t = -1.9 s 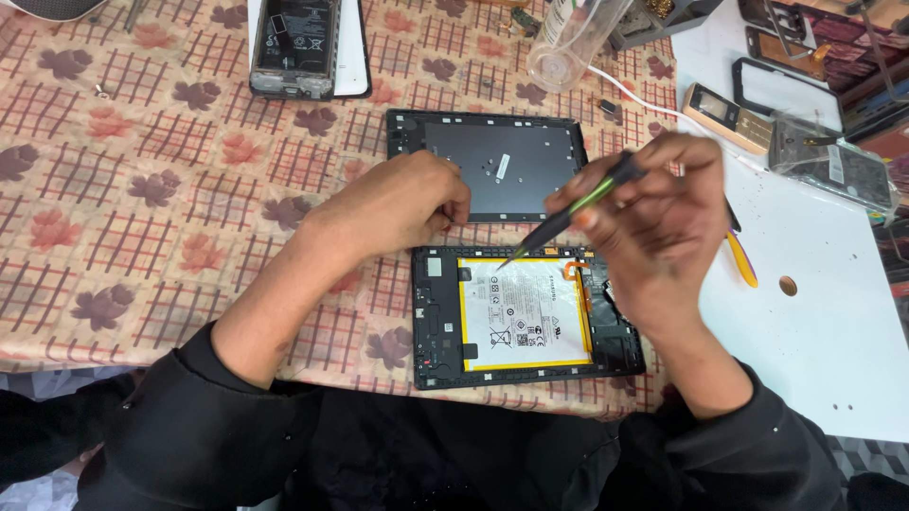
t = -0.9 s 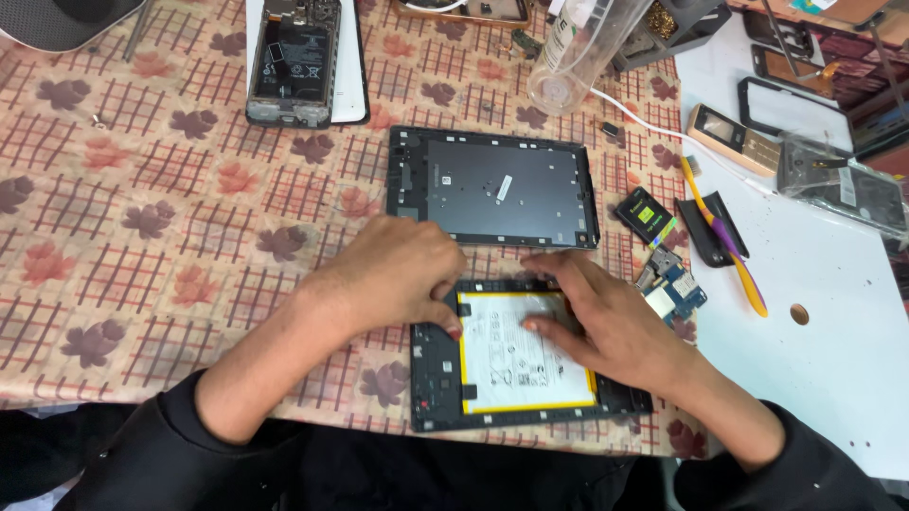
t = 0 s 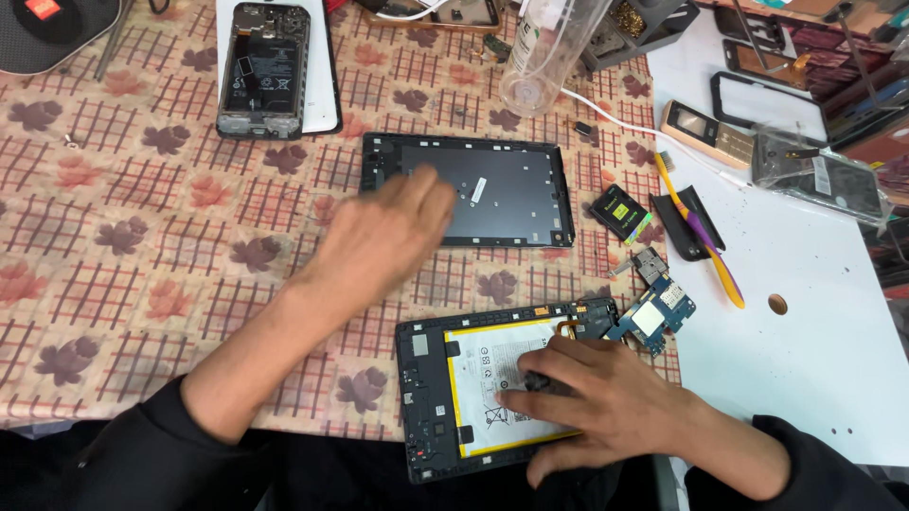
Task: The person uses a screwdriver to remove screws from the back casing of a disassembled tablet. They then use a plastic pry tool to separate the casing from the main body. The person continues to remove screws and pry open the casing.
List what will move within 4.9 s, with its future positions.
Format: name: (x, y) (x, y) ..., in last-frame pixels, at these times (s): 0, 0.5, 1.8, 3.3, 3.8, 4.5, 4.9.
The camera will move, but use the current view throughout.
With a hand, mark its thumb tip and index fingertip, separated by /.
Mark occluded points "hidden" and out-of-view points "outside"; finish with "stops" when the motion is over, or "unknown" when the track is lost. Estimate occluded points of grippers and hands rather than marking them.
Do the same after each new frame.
black and green screwdriver: (537, 380) (512, 357) (437, 326) (422, 340) (424, 336) (428, 334) (439, 331)
open tablet body with white battery: (514, 386) (507, 360) (499, 339) stops
dark grey tablet back cover: (466, 190) (469, 207) stops
left hand: (416, 218)/(420, 209) (419, 255)/(443, 256) (422, 294)/(435, 275) (408, 329)/(422, 309) (392, 352)/(408, 338) (397, 362)/(408, 347) (404, 372)/(404, 354)
right hand: (531, 470)/(507, 393) (501, 441)/(475, 370) (447, 347)/(453, 320) (426, 380)/(430, 329) (436, 376)/(432, 331) (440, 368)/(450, 314) (450, 351)/(465, 309)

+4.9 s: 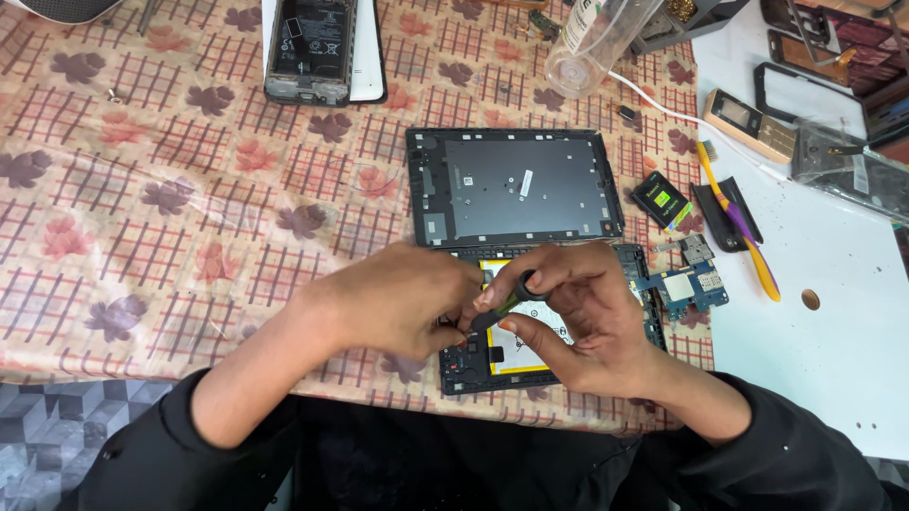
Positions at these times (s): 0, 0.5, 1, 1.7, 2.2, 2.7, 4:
black and green screwdriver: (504, 304) (507, 306) (481, 317) (467, 331) (470, 323) (474, 341) (550, 271)
left hand: (453, 345)/(453, 328) (473, 201)/(481, 184) (432, 324)/(441, 310) (429, 341)/(433, 318) (428, 343)/(437, 330) (426, 351)/(437, 339) (429, 355)/(426, 341)
right hand: (510, 325)/(537, 283) (507, 325)/(558, 265) (479, 341)/(515, 292) (460, 361)/(480, 320) (470, 362)/(492, 302) (466, 370)/(489, 329) (540, 292)/(608, 225)

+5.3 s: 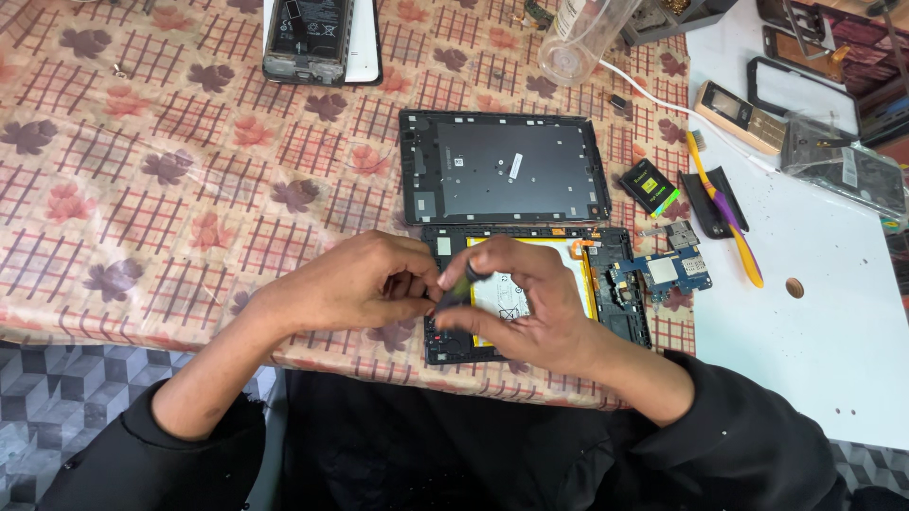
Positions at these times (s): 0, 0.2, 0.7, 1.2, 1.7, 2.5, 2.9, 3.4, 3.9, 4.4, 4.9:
black and green screwdriver: (454, 292) (454, 289) (466, 290) (522, 258) (490, 294) (496, 295) (501, 295) (498, 297) (495, 300) (478, 286) (470, 286)
left hand: (424, 315)/(426, 300) (416, 317)/(427, 307) (422, 328)/(433, 316) (403, 324)/(412, 305) (410, 320)/(428, 307) (416, 313)/(432, 306) (405, 331)/(427, 310) (413, 333)/(420, 311) (417, 324)/(430, 309) (428, 310)/(427, 295) (422, 313)/(430, 296)
right hand: (448, 327)/(480, 262) (456, 318)/(480, 270) (473, 305)/(495, 265) (526, 279)/(576, 227) (497, 311)/(521, 256) (504, 310)/(529, 254) (506, 311)/(532, 255) (507, 310)/(533, 253) (503, 315)/(529, 259) (476, 307)/(509, 260) (473, 307)/(505, 262)

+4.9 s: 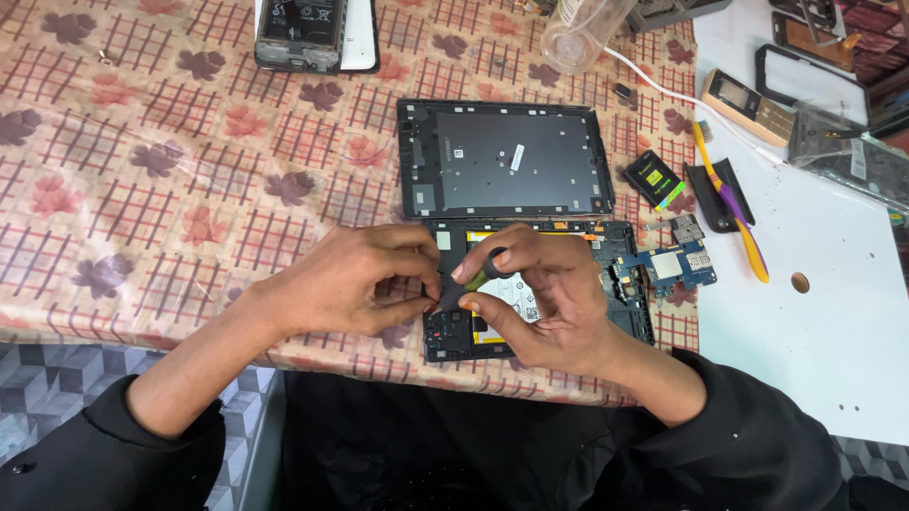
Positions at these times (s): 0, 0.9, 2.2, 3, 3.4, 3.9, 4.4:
black and green screwdriver: (470, 284) (455, 302) (480, 294) (479, 304) stops
left hand: (421, 310)/(429, 293) (413, 323)/(432, 311) (438, 151)/(443, 143) (453, 293)/(497, 279) (448, 301)/(489, 287) (449, 304)/(482, 293) (450, 307)/(474, 295)
right hand: (473, 305)/(507, 260) (458, 324)/(479, 284) (478, 318)/(497, 269) (462, 337)/(498, 283) (461, 340)/(497, 287) stops

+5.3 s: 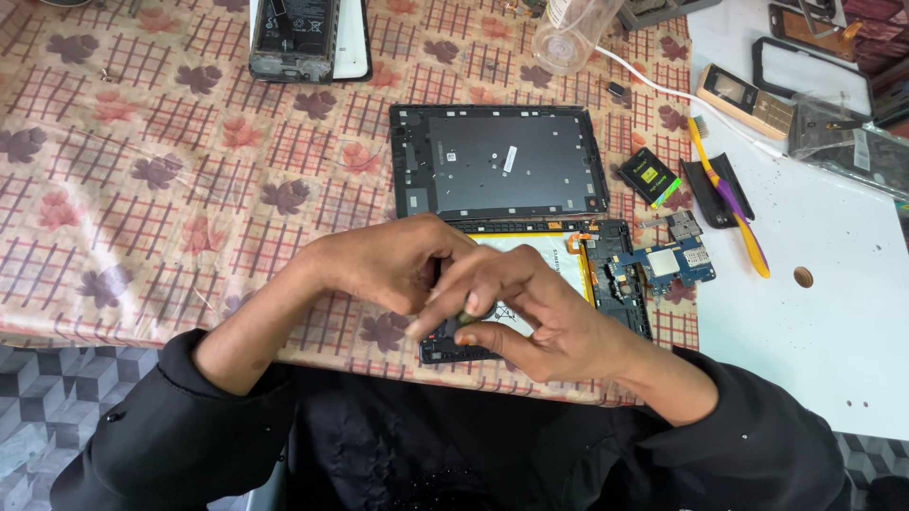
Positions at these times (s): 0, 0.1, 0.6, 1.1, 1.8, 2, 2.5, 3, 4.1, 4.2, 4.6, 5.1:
black and green screwdriver: (466, 315) (462, 309) (457, 308) (459, 298) (466, 312) (464, 310) (462, 299) (506, 264) (454, 299) (454, 298) (443, 317) (448, 312)
left hand: (429, 321)/(471, 297) (435, 315)/(456, 298) (430, 311)/(462, 296) (437, 320)/(471, 295) (427, 335)/(443, 318) (431, 337)/(469, 309) (433, 340)/(425, 318) (442, 232)/(434, 220) (414, 316)/(424, 292) (416, 316)/(425, 292) (414, 312)/(424, 289) (412, 302)/(424, 285)
right hand: (466, 340)/(476, 302) (461, 331)/(476, 285) (458, 338)/(464, 291) (465, 329)/(468, 282) (471, 360)/(481, 309) (471, 346)/(481, 306) (472, 330)/(477, 281) (502, 293)/(556, 213) (445, 336)/(471, 274) (444, 337)/(470, 272) (430, 357)/(445, 293) (446, 352)/(467, 301)

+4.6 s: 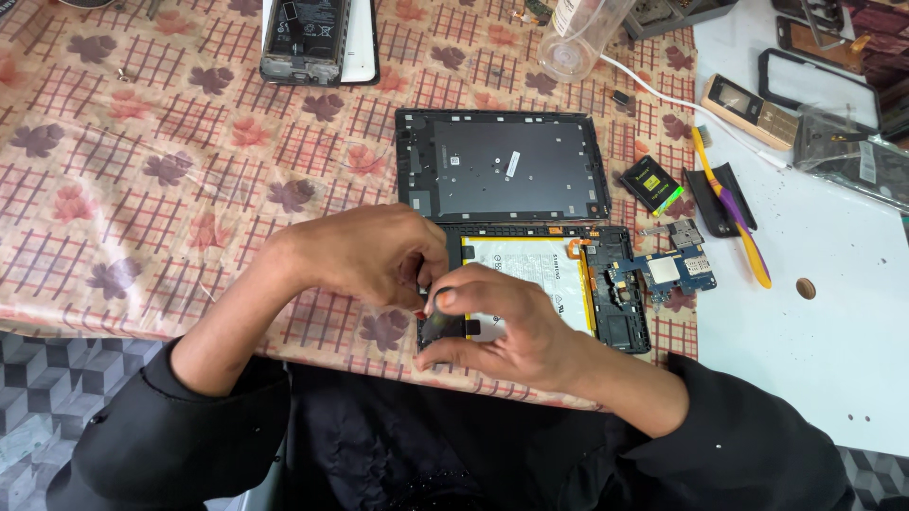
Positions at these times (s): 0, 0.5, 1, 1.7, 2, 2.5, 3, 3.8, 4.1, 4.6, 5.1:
black and green screwdriver: (440, 317) (445, 312) (440, 304) (437, 311) (437, 310) (440, 310) (457, 289) (455, 292) (496, 264) (510, 256) (524, 246)
left hand: (413, 312)/(423, 289) (412, 302)/(424, 285) (415, 305)/(424, 284) (405, 300)/(422, 284) (403, 297)/(426, 283) (409, 302)/(424, 286) (412, 307)/(422, 298) (408, 324)/(425, 317) (416, 340)/(423, 333) (401, 348)/(406, 339) (395, 346)/(404, 332)
right hand: (427, 356)/(442, 292) (442, 351)/(463, 300) (441, 336)/(450, 284) (434, 341)/(448, 288) (438, 345)/(440, 291) (442, 339)/(442, 294) (463, 310)/(482, 253) (462, 315)/(484, 259) (491, 288)/(544, 224) (502, 280)/(565, 208) (512, 270)/(582, 201)

